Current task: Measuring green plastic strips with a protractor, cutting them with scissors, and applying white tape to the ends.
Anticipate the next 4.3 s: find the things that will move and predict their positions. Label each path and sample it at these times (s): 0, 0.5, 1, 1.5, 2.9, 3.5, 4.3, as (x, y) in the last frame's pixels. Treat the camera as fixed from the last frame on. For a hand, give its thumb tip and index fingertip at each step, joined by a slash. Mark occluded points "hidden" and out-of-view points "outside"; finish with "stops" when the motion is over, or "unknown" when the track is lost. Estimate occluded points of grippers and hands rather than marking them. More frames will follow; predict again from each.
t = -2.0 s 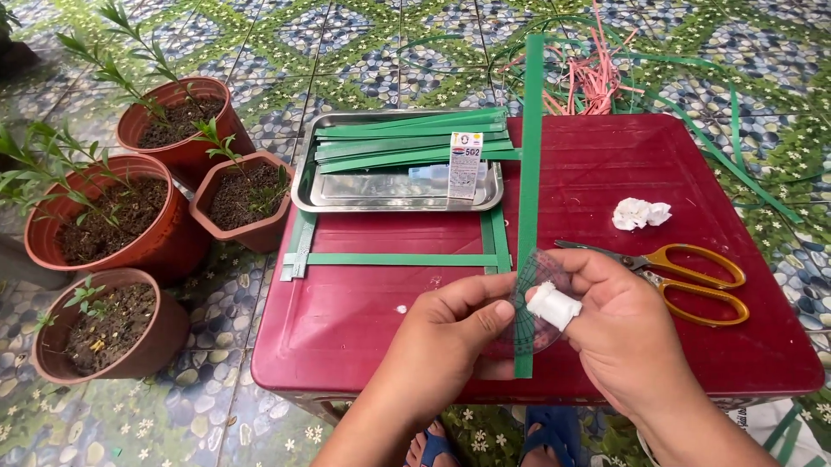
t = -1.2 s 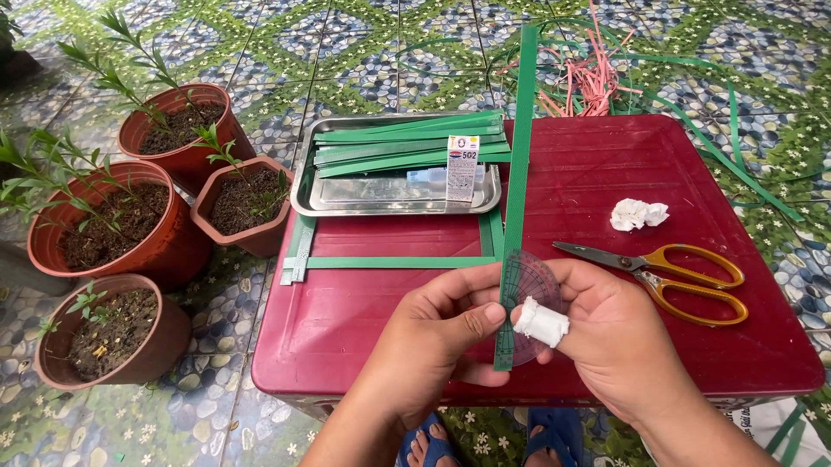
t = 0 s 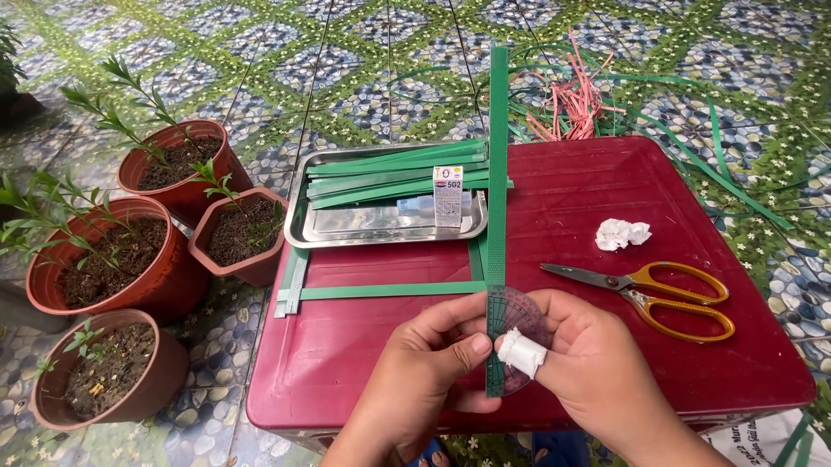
left hand: (490, 340)/(496, 299) (490, 338)/(497, 301) (492, 338)/(497, 304) (492, 339)/(499, 304) (492, 339)/(497, 305) (491, 338)/(497, 307) (481, 331)/(495, 319)
right hand: (501, 347)/(497, 318) (501, 344)/(497, 319) (502, 342)/(498, 315) (501, 342)/(499, 318) (499, 348)/(495, 325) (500, 345)/(497, 325) (496, 355)/(492, 334)

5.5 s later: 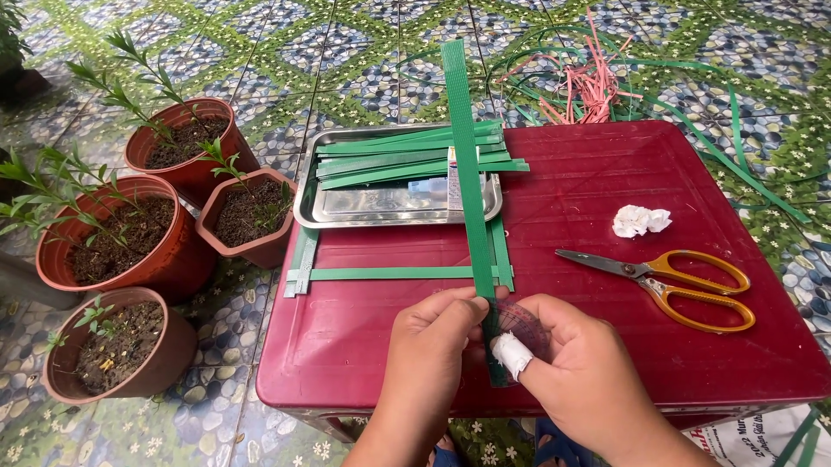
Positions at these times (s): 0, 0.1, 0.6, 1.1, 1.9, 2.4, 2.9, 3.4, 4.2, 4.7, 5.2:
long green plastic strip: (474, 214) (474, 215) (466, 211) (543, 238) (551, 250) (547, 255) (547, 261) (545, 260) (546, 262) (501, 302) (482, 321)
clear plastic protractor: (515, 336) (515, 338) (517, 338) (570, 271) (568, 273) (567, 277) (565, 279) (564, 279) (564, 281) (520, 318) (509, 333)
left hand: (481, 304)/(507, 289) (478, 305)/(503, 294) (472, 301)/(492, 296) (514, 321)/(529, 335) (525, 333)/(538, 344) (525, 333)/(538, 345) (523, 335)/(537, 337) (524, 335)/(536, 341) (526, 337)/(538, 338) (480, 297)/(496, 281) (474, 299)/(499, 292)
right hand: (498, 350)/(493, 333) (497, 351)/(495, 335) (496, 351)/(501, 337) (553, 282)/(553, 252) (555, 278)/(557, 254) (554, 278)/(554, 259) (551, 280)/(553, 261) (552, 280)/(550, 265) (550, 281)/(546, 267) (504, 324)/(500, 304) (489, 344)/(483, 322)

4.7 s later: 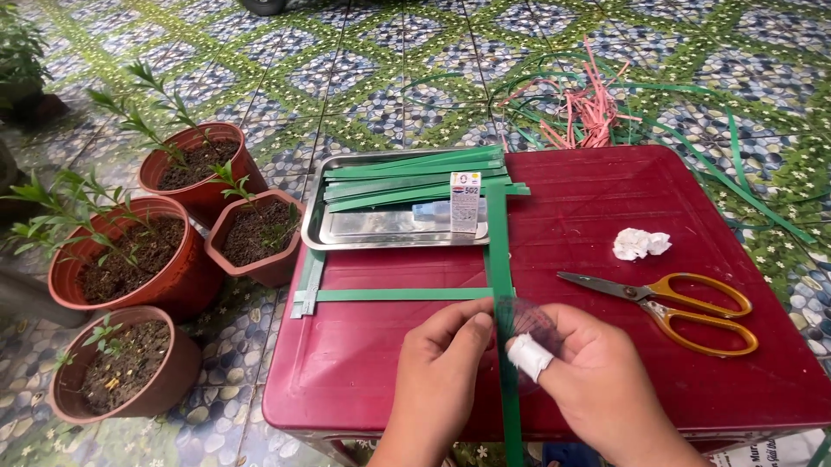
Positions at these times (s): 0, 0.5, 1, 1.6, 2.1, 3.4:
long green plastic strip: (505, 324) (487, 343) (477, 342) (530, 352) stops
clear plastic protractor: (525, 341) (513, 356) (514, 359) (571, 289) (565, 296) (566, 298)
left hand: (484, 319)/(500, 304) (478, 322)/(503, 315) (466, 323)/(500, 311) (524, 353)/(549, 352) (531, 355)/(555, 353) (531, 358)/(556, 358)
right hand: (508, 347)/(504, 327) (494, 367)/(488, 344) (497, 369)/(491, 343) (558, 294)/(559, 272) (551, 301)/(548, 279) (548, 305)/(548, 282)

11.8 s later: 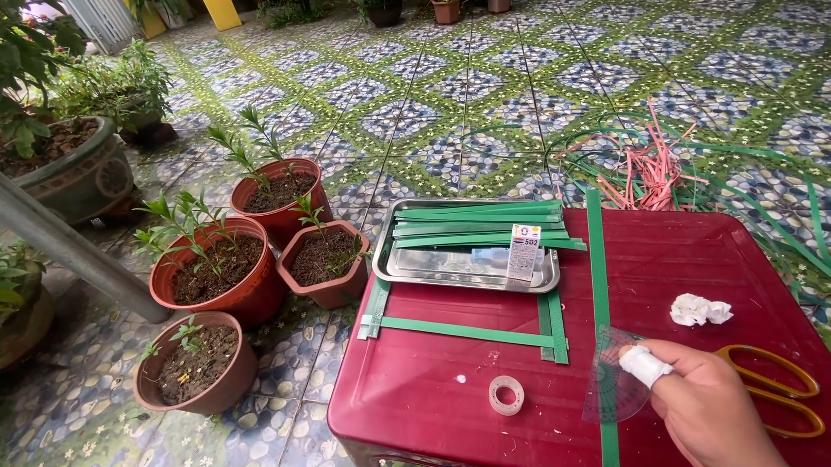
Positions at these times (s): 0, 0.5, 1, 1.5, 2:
long green plastic strip: (602, 324) (602, 324) (602, 324) (605, 319) (563, 287)
clear plastic protractor: (615, 376) (616, 377) (608, 372) (610, 368) (591, 378)
right hand: (633, 367)/(616, 343) (635, 366)/(611, 348) (622, 364)/(594, 353) (625, 357)/(600, 346) (576, 376)/(573, 350)

